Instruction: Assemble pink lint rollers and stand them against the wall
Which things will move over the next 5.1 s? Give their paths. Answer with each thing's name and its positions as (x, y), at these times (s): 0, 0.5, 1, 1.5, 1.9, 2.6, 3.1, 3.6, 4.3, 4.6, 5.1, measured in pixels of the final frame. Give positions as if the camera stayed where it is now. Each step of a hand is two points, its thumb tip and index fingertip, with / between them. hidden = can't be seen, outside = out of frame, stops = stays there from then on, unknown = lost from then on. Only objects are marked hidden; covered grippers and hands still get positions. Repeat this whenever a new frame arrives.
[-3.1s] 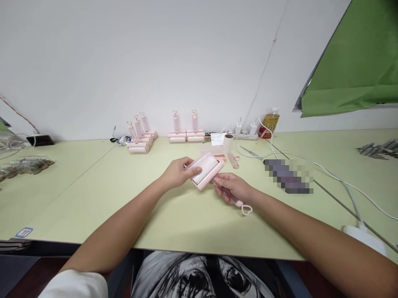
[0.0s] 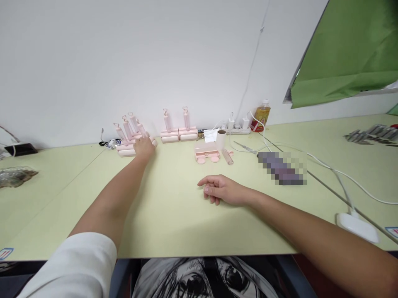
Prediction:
white adhesive roll: (221, 139) (221, 139) (221, 139) (221, 139) (221, 139) (220, 138) (188, 172) (187, 174) (189, 175) (190, 177) (193, 178)
round pink end cap: (201, 161) (201, 161) (201, 161) (201, 161) (201, 161) (201, 161) (201, 161) (201, 161) (206, 168) (209, 171) (200, 167)
left hand: (152, 145)/(147, 141) (154, 144)/(147, 139) (190, 172)/(186, 167) (198, 191)/(197, 184) (198, 191)/(197, 183) (199, 190)/(197, 183) (201, 177)/(195, 161) (198, 173)/(191, 171) (199, 175)/(191, 174) (199, 177)/(192, 176) (202, 182)/(198, 176)
right hand: (202, 189)/(198, 188) (202, 190)/(198, 188) (222, 161)/(219, 160) (225, 169)/(226, 164) (225, 164)/(225, 159) (226, 133)/(225, 133) (200, 169)/(201, 176) (205, 171)/(203, 162) (206, 174)/(203, 171) (208, 173)/(211, 174) (203, 167)/(203, 164)

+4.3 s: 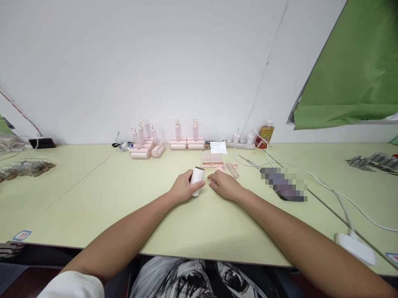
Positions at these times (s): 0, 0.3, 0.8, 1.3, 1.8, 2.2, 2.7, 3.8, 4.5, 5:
round pink end cap: (212, 177) (214, 180) (207, 174) (207, 176) (205, 172) (203, 173) hidden hidden hidden hidden
round pink end cap: (220, 169) (220, 169) (220, 169) (220, 169) (220, 169) (220, 169) (220, 169) (218, 173) (217, 182) (212, 173)
left hand: (204, 182)/(197, 181) (205, 184)/(198, 183) (207, 190)/(203, 183) (209, 193)/(206, 183) (208, 186)/(202, 183) (207, 185)/(201, 182) (205, 183)/(200, 175) (202, 180)/(195, 162) (193, 169)/(185, 168) (192, 167)/(187, 170)
right hand: (211, 183)/(208, 180) (213, 182)/(215, 183) (210, 175)/(209, 172) (209, 178)/(208, 175) (207, 183)/(207, 165) (209, 189)/(207, 162) (224, 169)/(231, 158) (219, 176)/(215, 172) (217, 185)/(219, 185) (211, 176)/(214, 172)

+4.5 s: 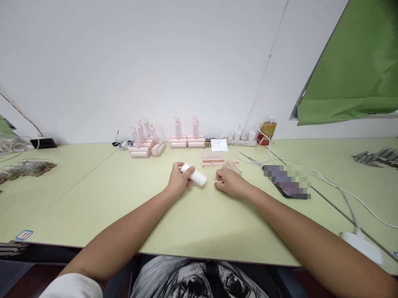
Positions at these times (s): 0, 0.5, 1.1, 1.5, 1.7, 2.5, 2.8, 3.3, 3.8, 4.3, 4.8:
white adhesive roll: (194, 175) (196, 173) (199, 173) (201, 173) (198, 170) (203, 168) (201, 185) (200, 183) (189, 172) (192, 175) (193, 177)
round pink end cap: (218, 180) (212, 171) (211, 173) (212, 172) (210, 168) (213, 162) hidden hidden hidden hidden hidden
pink U-shaped roller frame: (213, 163) (213, 163) (213, 163) (213, 163) (213, 163) (213, 163) (213, 163) (213, 163) (208, 176) (208, 189) (206, 193)
left hand: (193, 167)/(185, 166) (192, 165)/(187, 168) (193, 166)/(191, 169) (192, 166)/(193, 173) (189, 164)/(192, 170) (196, 166)/(198, 173) (210, 185)/(208, 179) (206, 182)/(203, 170) (195, 169)/(187, 160) (199, 171)/(192, 164) (199, 173)/(193, 166)
right hand: (218, 183)/(220, 183) (212, 174)/(214, 170) (210, 178)/(208, 168) (211, 176)/(208, 166) (211, 176)/(209, 160) (208, 186)/(214, 154) (207, 193)/(202, 165) (221, 170)/(221, 163) (220, 172)/(219, 177) (216, 174)/(212, 176) (216, 185)/(208, 181)

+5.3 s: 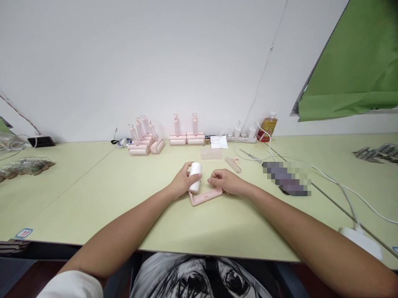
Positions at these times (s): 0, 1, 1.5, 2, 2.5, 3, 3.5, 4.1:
pink U-shaped roller frame: (206, 197) (206, 197) (206, 196) (208, 195) (207, 194) (206, 187) (205, 189) (203, 190)
left hand: (202, 174)/(197, 165) (203, 176)/(198, 166) (205, 179)/(202, 169) (205, 181)/(203, 170) (205, 183)/(205, 168) (202, 187)/(211, 170) (210, 188)/(208, 178) (208, 191)/(204, 180)
right hand: (208, 180)/(214, 184) (217, 194)/(217, 190) (209, 179)/(214, 185) (209, 176)/(212, 182) (209, 177)/(211, 182) (210, 174)/(208, 182) (205, 185)/(210, 183) (204, 187)/(209, 182)

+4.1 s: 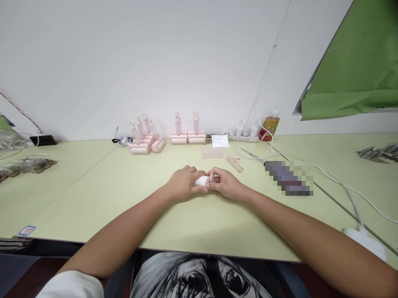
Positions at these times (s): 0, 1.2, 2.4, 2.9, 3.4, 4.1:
white adhesive roll: (200, 181) (199, 174) stops
round pink end cap: (210, 180) (209, 173) (209, 171) stops
pink U-shaped roller frame: (205, 190) (203, 183) (202, 180) stops
left hand: (209, 190)/(205, 179) (206, 180)/(203, 171) (203, 179)/(201, 169) (203, 179)/(202, 170) (203, 178)/(202, 171) (201, 178)/(198, 170)
right hand: (205, 186)/(210, 180) (205, 180)/(207, 174) (208, 178)/(205, 170) (208, 178)/(204, 171) (209, 176)/(205, 166) (211, 173)/(208, 165)

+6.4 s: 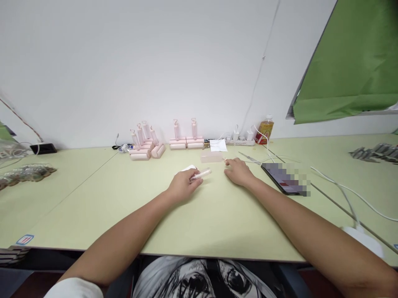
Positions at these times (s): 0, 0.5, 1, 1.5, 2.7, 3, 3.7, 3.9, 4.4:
translucent pink handle: (201, 175) (201, 174) (202, 177) (206, 180) (204, 178) (204, 180) (209, 188) stops
pink heart-loop handle cap: hidden hidden hidden (239, 173) (217, 176) (217, 178) (219, 185) (219, 185) (216, 183)
left hand: (201, 179)/(200, 176) (201, 180)/(201, 177) (203, 182)/(202, 179) (205, 186)/(205, 183) (200, 183)/(203, 177) (201, 185)/(204, 178) (208, 194)/(205, 191) stops
right hand: (225, 169)/(225, 165) (221, 169)/(222, 159) (230, 167)/(229, 165) (232, 161)/(231, 165) (216, 182)/(214, 176) (215, 182)/(211, 180) (213, 176)/(219, 183) (212, 174)/(217, 181) (211, 173)/(212, 181)

